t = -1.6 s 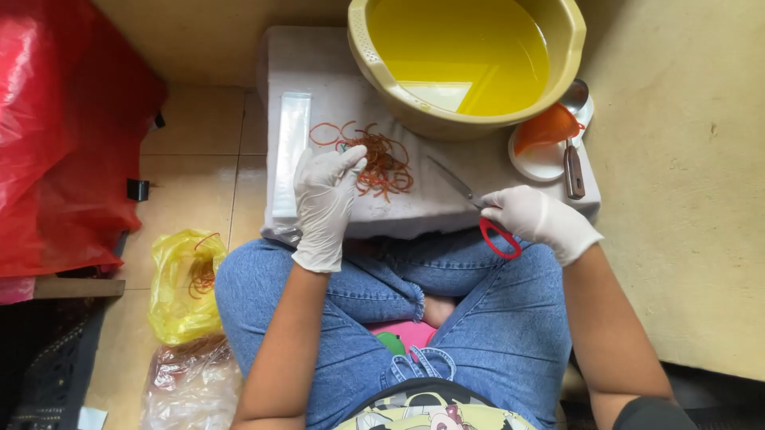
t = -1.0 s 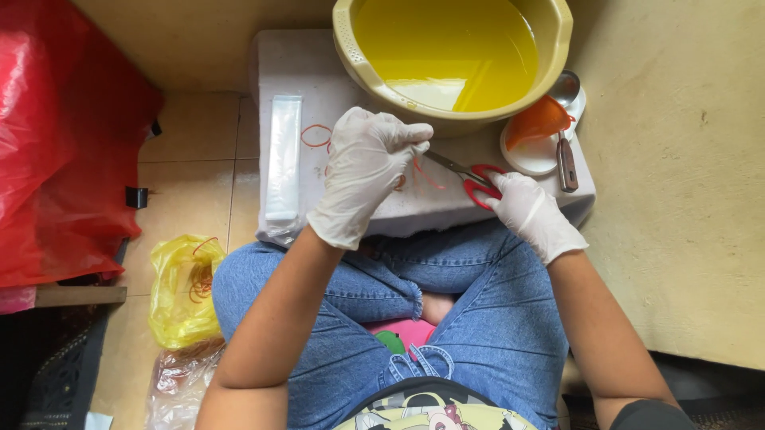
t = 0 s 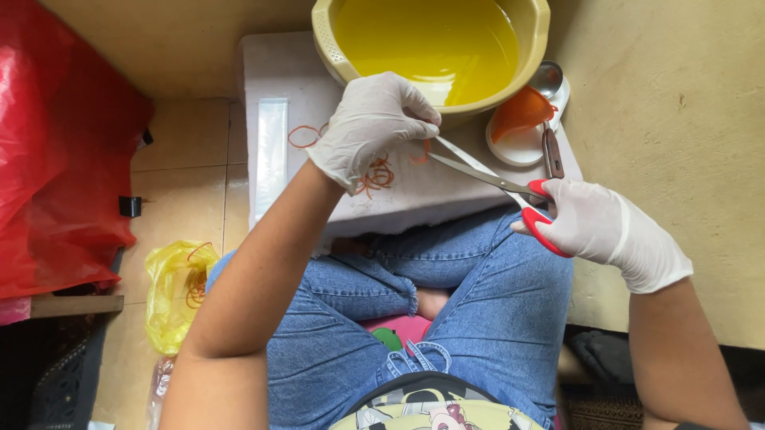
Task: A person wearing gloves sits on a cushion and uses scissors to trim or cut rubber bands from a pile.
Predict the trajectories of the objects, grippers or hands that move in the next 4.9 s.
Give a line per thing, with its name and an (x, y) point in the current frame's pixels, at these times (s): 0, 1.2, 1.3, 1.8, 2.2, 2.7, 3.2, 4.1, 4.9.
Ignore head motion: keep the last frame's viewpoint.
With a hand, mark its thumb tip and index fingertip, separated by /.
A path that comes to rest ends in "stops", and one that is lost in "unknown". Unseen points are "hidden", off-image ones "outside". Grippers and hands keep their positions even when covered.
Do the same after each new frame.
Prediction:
red-handled scissors: (503, 184) (493, 182) (495, 179) (510, 176) (544, 172) (542, 191) (549, 191) (421, 150) (437, 163)
orange rubber band: (424, 149) (442, 156) (438, 155) (443, 163) (446, 169) (446, 169) (446, 169) hidden hidden
left hand: (430, 131)/(436, 127) (449, 146)/(455, 140) (444, 145)/(454, 138) (452, 149)/(454, 152) (442, 188)/(436, 170) (437, 186)/(428, 189) (403, 155)/(402, 144) (345, 184)/(344, 162) (334, 178)/(331, 160)
right hand: (517, 221)/(542, 210) (503, 204)/(533, 212) (505, 203)/(539, 208) (521, 191)/(549, 204) (542, 200)/(586, 215) (546, 224)/(586, 239) (546, 224)/(588, 238) (425, 169)/(426, 163) (473, 153)/(473, 152)

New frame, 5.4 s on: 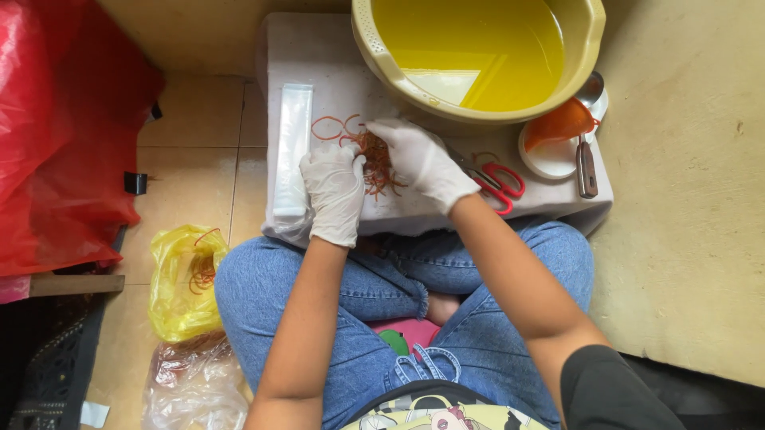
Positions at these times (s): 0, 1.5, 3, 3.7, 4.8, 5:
small bunch of orange rubber bands: hidden (414, 130) (420, 128) (430, 120) (413, 117) (409, 123)
left hand: (363, 157)/(356, 150) (374, 120)/(375, 114) (401, 130)/(399, 111) (411, 137)/(388, 95) (396, 139)/(411, 138) (382, 130)/(401, 139)
right hand: (390, 136)/(366, 126) (418, 134)/(423, 127) (425, 117)/(429, 109) (444, 115)/(447, 106) (422, 115)/(420, 120) (406, 125)/(408, 123)

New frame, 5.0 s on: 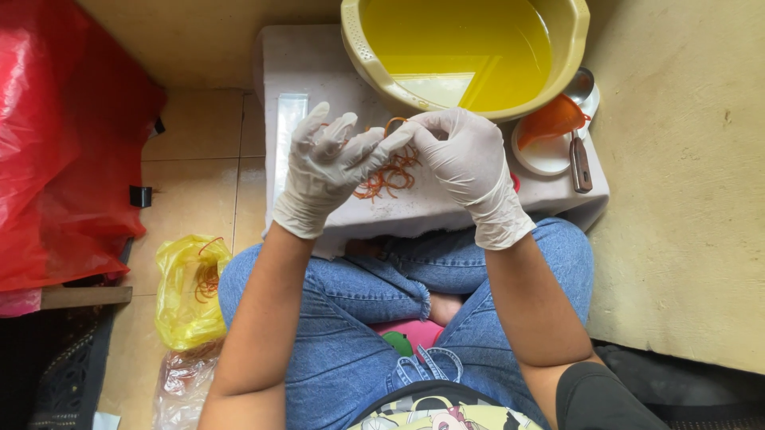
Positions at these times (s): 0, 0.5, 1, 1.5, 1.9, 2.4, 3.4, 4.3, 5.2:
red-handled scissors: hidden (503, 179) (503, 179) (503, 179) (503, 179) (503, 179) (503, 179) (478, 172) (548, 243)
small bunch of orange rubber bands: (397, 125) (387, 133) (398, 139) (402, 149) (399, 142) (399, 133) hidden (443, 163) (446, 163)
left hand: (372, 133)/(390, 141) (368, 121)/(372, 109) (390, 125)/(392, 117) (389, 134)/(390, 116) (408, 142)/(399, 121) (403, 126)/(399, 117) (394, 152)/(390, 146) (454, 140)/(447, 133) (457, 149)/(452, 140)
right hand: (394, 127)/(397, 126) (399, 145)/(400, 149) (401, 148)/(405, 128) (415, 140)/(417, 133) (394, 142)/(399, 138) (374, 151)/(378, 128) (429, 220)/(431, 232) (481, 191)/(488, 172) (514, 241)/(458, 287)

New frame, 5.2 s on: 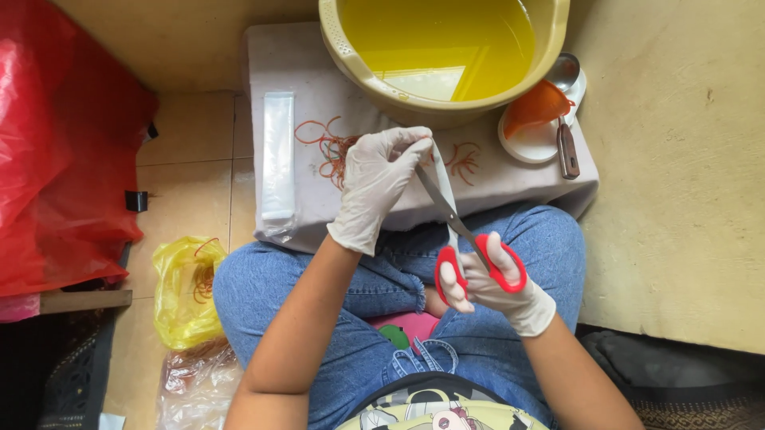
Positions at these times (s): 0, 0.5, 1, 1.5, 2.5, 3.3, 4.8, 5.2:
red-handled scissors: (454, 222) (448, 197) (443, 201) (445, 201) (447, 213) (459, 228) (446, 155) (446, 155)
small bunch of orange rubber bands: (428, 155) (412, 157) (410, 162) (411, 162) (411, 164) (381, 150) (380, 167) (381, 157)
left hand: (437, 141)/(433, 133) (399, 155)/(395, 144) (394, 158)/(392, 146) (393, 159)/(394, 149) (394, 163)/(398, 159) (355, 141)/(355, 132) (366, 169)/(365, 158) (377, 166)/(381, 157)
right hand: (498, 231)/(445, 279) (472, 221)/(434, 253) (451, 231)/(432, 256) (452, 233)/(434, 259) (454, 243)/(430, 272) (483, 258)/(461, 293) (385, 165)/(391, 158) (382, 158)/(389, 147)

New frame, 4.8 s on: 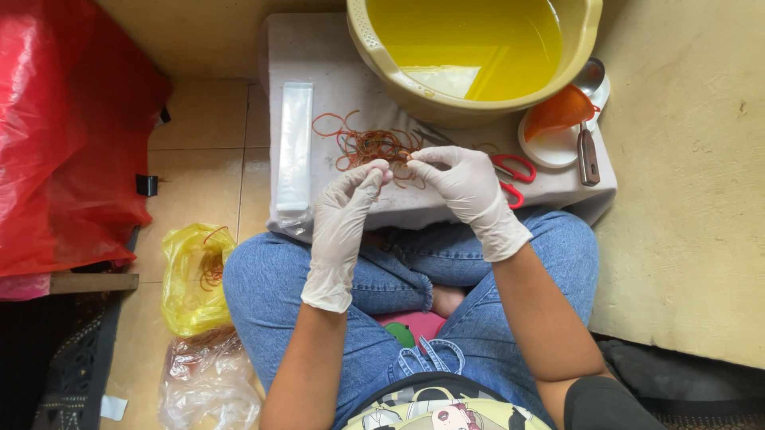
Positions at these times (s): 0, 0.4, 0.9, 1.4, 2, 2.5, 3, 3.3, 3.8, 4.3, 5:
red-handled scissors: (490, 170) (490, 170) (490, 170) (490, 170) (490, 170) (490, 170) (490, 170) (490, 170) (490, 170) (490, 170) (481, 156)
small bunch of orange rubber bands: (400, 167) (404, 157) (409, 173) (407, 180) hidden hidden (403, 194) (415, 183) (419, 180) (427, 174) (428, 174)
left hand: (388, 168)/(387, 157) (399, 166)/(403, 157) (402, 174)/(403, 160) (411, 185)/(400, 169) (420, 187)/(422, 180) (413, 188)/(418, 182) (353, 163)/(360, 162) (365, 166)/(374, 168) (406, 192)/(405, 184) (405, 197)/(404, 191) (406, 196)/(405, 191)
right hand: (405, 165)/(411, 157) (405, 158)/(414, 147) (417, 173)/(411, 184) (429, 187)/(409, 183) (438, 192)/(417, 179) (395, 201)/(387, 187) (426, 207)/(424, 214) (448, 181)/(447, 176) (429, 170)/(432, 168) (446, 162)/(445, 159) (497, 184)/(502, 162)

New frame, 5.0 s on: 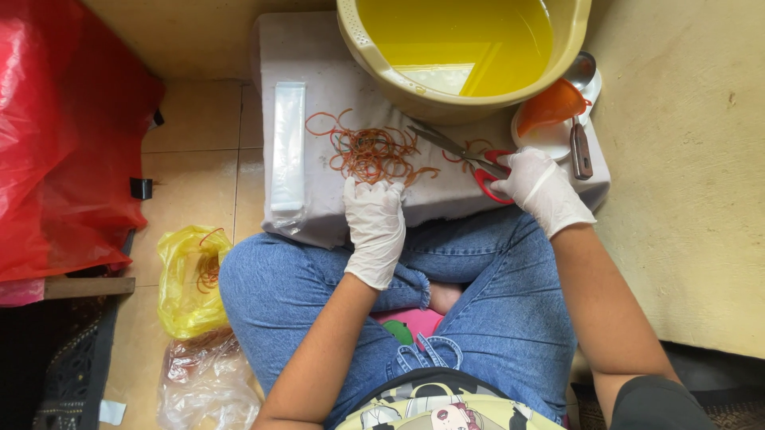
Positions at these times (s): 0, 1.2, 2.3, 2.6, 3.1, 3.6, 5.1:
red-handled scissors: (469, 155) (500, 207) (434, 230) (438, 239) (543, 216) (585, 201) (544, 186)
small bunch of orange rubber bands: (421, 173) (416, 178) (396, 184) (402, 165) (448, 157) (474, 151) (473, 162)
left hand: (400, 195)/(398, 190) (395, 197)/(398, 187) (386, 170)/(386, 167) (397, 151)/(400, 146) (456, 120)/(455, 126) (486, 133)/(481, 145) (504, 133)/(501, 140)
right hand: (491, 182)/(495, 160) (517, 242)/(515, 256) (457, 246)/(443, 278) (459, 252)/(433, 289) (540, 259)/(550, 238) (575, 244)/(612, 250) (541, 209)/(586, 222)

